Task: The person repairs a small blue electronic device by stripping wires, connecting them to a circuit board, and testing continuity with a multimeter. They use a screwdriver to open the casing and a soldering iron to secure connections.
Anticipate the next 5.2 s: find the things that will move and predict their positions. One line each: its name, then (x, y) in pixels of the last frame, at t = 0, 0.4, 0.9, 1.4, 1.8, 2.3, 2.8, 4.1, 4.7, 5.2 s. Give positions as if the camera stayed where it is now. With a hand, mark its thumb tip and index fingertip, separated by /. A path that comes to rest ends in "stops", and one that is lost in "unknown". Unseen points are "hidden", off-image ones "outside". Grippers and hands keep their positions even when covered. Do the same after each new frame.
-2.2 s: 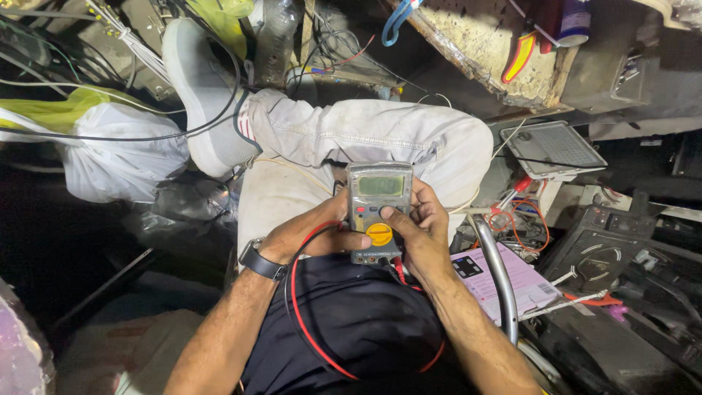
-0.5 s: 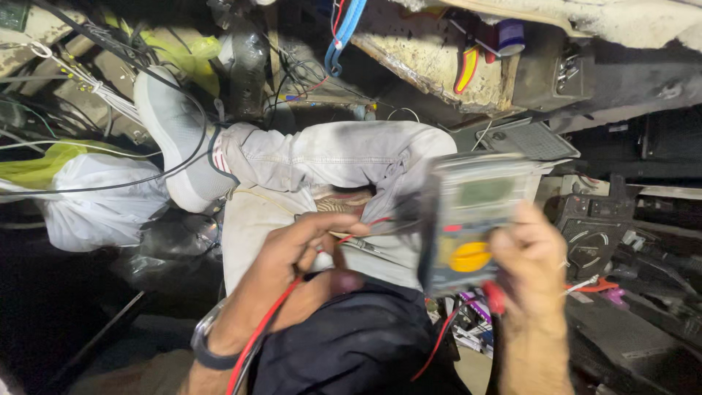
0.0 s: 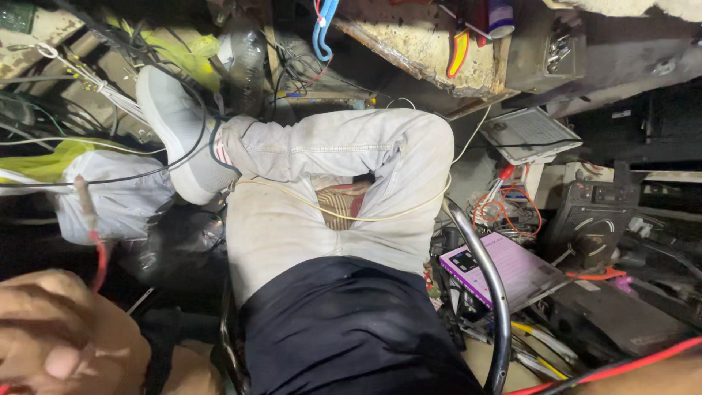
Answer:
grey multimeter with yellow dial: (448, 191) (439, 188) (431, 186) (429, 182) (425, 177) stops
grey test probe with red lead: (84, 201) (177, 207) (248, 212) (307, 208) (340, 185) (381, 154) (174, 135) (304, 252) (292, 246) (291, 221)
grey test probe with black lead: hidden hidden hidden (304, 198) (355, 191) (419, 182) (517, 170) (379, 206) (388, 219) (429, 183)
small flat silver battery with wires: hidden hidden hidden outside outside outside outside (318, 212) (314, 211) (320, 218)
left hand: (87, 340)/(81, 296) (28, 229)/(67, 206) (104, 312)/(152, 291) (277, 324)/(262, 317) (342, 221)/(340, 206) (430, 237)/(453, 214) (237, 68)/(225, 31) (323, 215)/(316, 201) (326, 220)/(321, 201) (321, 204)/(325, 197)

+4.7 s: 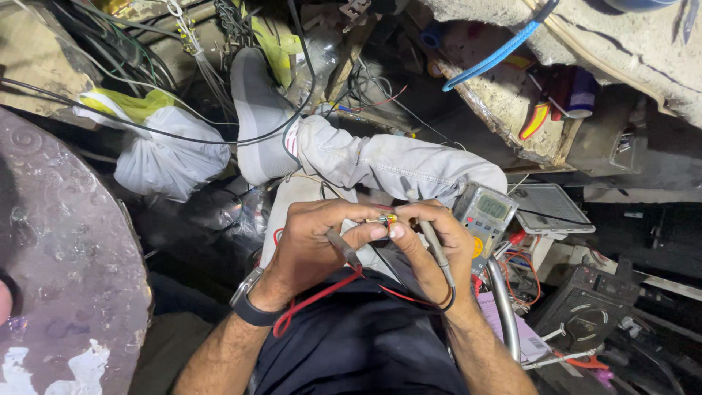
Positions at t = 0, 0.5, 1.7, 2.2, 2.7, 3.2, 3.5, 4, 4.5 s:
grey test probe with red lead: (342, 248) (340, 224) (351, 261) (353, 262) (354, 258) (358, 264) (354, 263) (356, 261) (346, 249)
grey test probe with black lead: (435, 249) (488, 227) (481, 248) (465, 230) (483, 227) (483, 243) (476, 228) (467, 222) (477, 219)
small flat silver battery with wires: (381, 222) (378, 230) (383, 236) (382, 238) (386, 233) stops
left hand: (383, 233)/(382, 214) (375, 217)/(378, 211) (381, 229)/(378, 221) (382, 229)/(376, 218) (387, 227)/(377, 215) (386, 228)/(380, 219) (386, 230)/(377, 224) (385, 229)/(376, 222) (386, 224)/(377, 213)
right hand: (402, 229)/(401, 211) (467, 226)/(440, 210) (429, 245)/(421, 227) (432, 234)/(415, 218) (450, 227)/(432, 214) (427, 235)/(420, 221) (427, 232)/(416, 219) (423, 227)/(410, 216) (458, 224)/(437, 216)

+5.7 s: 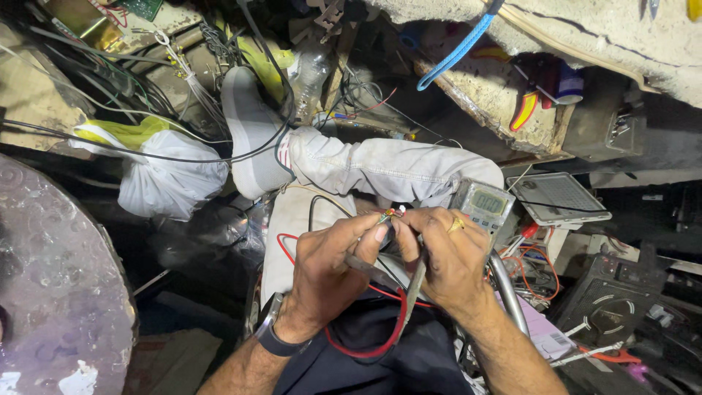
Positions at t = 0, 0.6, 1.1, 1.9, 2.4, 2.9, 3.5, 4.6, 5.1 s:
grey test probe with red lead: (370, 271) (374, 275) (344, 233) (343, 222) (349, 230) (347, 236) (344, 232) (341, 224) (338, 218)
grey test probe with black lead: (412, 291) (395, 286) (480, 283) (485, 252) (478, 267) (470, 250) (458, 242) (443, 278) (456, 243)
small flat silver battery with wires: (386, 225) (387, 225) (380, 231) (383, 220) (383, 219) (383, 221) (380, 219) (373, 214) (379, 224)
left hand: (383, 230)/(380, 214) (383, 234)/(379, 218) (373, 222)/(377, 209) (376, 223)/(388, 209) (379, 224)/(384, 209) (384, 226)/(383, 214) (383, 224)/(381, 212) (371, 219)/(377, 197) (370, 227)/(386, 219)
right hand: (397, 223)/(406, 218) (391, 223)/(403, 214) (438, 245)/(448, 225) (428, 240)/(434, 231) (415, 242)/(428, 233) (414, 243)/(425, 230) (413, 239)/(419, 224) (397, 230)/(411, 205) (400, 214)/(396, 219)

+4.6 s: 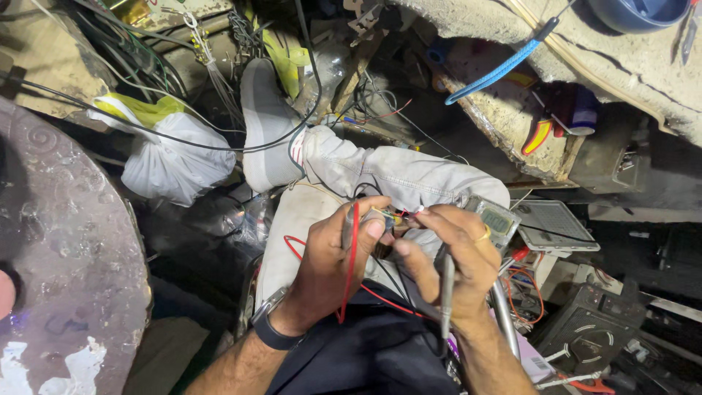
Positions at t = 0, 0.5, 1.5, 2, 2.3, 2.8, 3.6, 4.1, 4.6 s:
grey test probe with red lead: (350, 227) (348, 220) (307, 223) (269, 229) (263, 246) (278, 260) (264, 255) stops
grey test probe with black lead: (448, 291) (462, 258) (430, 251) (395, 281) (369, 272) (364, 275) (357, 276) (376, 261) (370, 273)
small flat silver battery with wires: (383, 221) (388, 230) (358, 216) (338, 234) (327, 247) (326, 246) (321, 246) (317, 247) (315, 248)
left hand: (381, 225)/(388, 204) (380, 233)/(395, 226) (356, 222)/(352, 208) (296, 224)/(311, 210) (274, 234)/(300, 234) (302, 252)/(309, 237) (296, 248)/(293, 239) stops
right hand: (406, 238)/(422, 215) (409, 223)/(403, 227) (387, 212)/(390, 203) (353, 241)/(354, 231) (334, 247)/(333, 242) (329, 252)/(328, 241) (324, 249)/(324, 241) (352, 239)/(351, 221) (339, 263)/(343, 246)

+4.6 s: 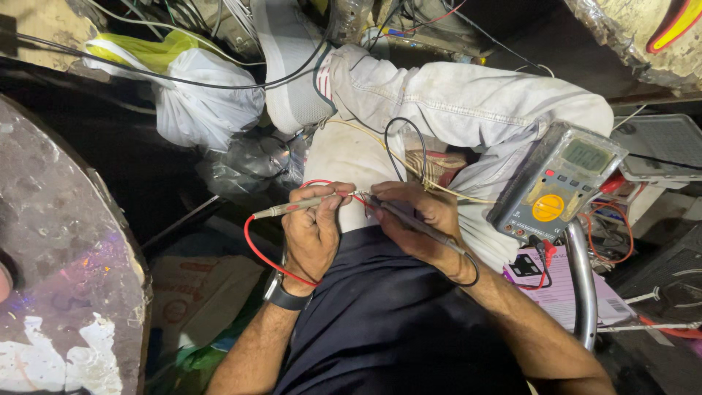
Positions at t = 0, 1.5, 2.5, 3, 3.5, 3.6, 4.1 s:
grey test probe with red lead: (301, 204) (275, 207) (303, 204) (353, 214) hidden hidden hidden
grey test probe with black lead: (415, 223) (384, 223) (402, 228) (446, 194) (427, 192) (418, 194) (556, 156)
small flat silver battery with wires: (353, 195) (337, 193) (353, 195) (395, 162) (401, 159) (406, 160) (487, 90)
left hand: (332, 194)/(330, 188) (312, 195)/(301, 190) (334, 194)/(332, 190) (331, 222)/(351, 194) (384, 157)/(390, 141) (389, 153)/(395, 143) (471, 48)/(462, 22)
right hand: (381, 211)/(383, 193) (356, 207)/(359, 197) (376, 204)/(369, 187) (399, 164)/(405, 155) (390, 163)/(404, 152) (391, 171)/(405, 152) (522, 142)/(521, 110)

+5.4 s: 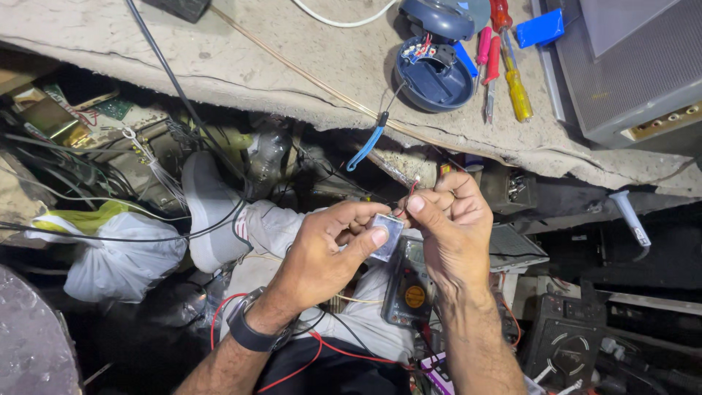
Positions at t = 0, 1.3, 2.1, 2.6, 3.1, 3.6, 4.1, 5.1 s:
grey test probe with black lead: hidden hidden hidden hidden (329, 288) (343, 299) (325, 320) (333, 312)
small flat silver battery with wires: (383, 237) (360, 257) (344, 273) (343, 271) (267, 276) (264, 291) (263, 296) (294, 297)
left hand: (383, 237)/(387, 216) (361, 258)/(363, 241) (342, 274)/(345, 260) (340, 277)/(344, 262) (267, 273)/(266, 256) (264, 287)/(261, 276) (264, 288)/(262, 276) (291, 301)/(293, 295)
right hand: (418, 202)/(436, 187) (390, 225)/(404, 215) (363, 244)/(375, 229) (361, 247)/(375, 232) (332, 290)/(328, 276) (334, 287)/(325, 279) (318, 323)/(316, 311) (297, 303)/(304, 295)

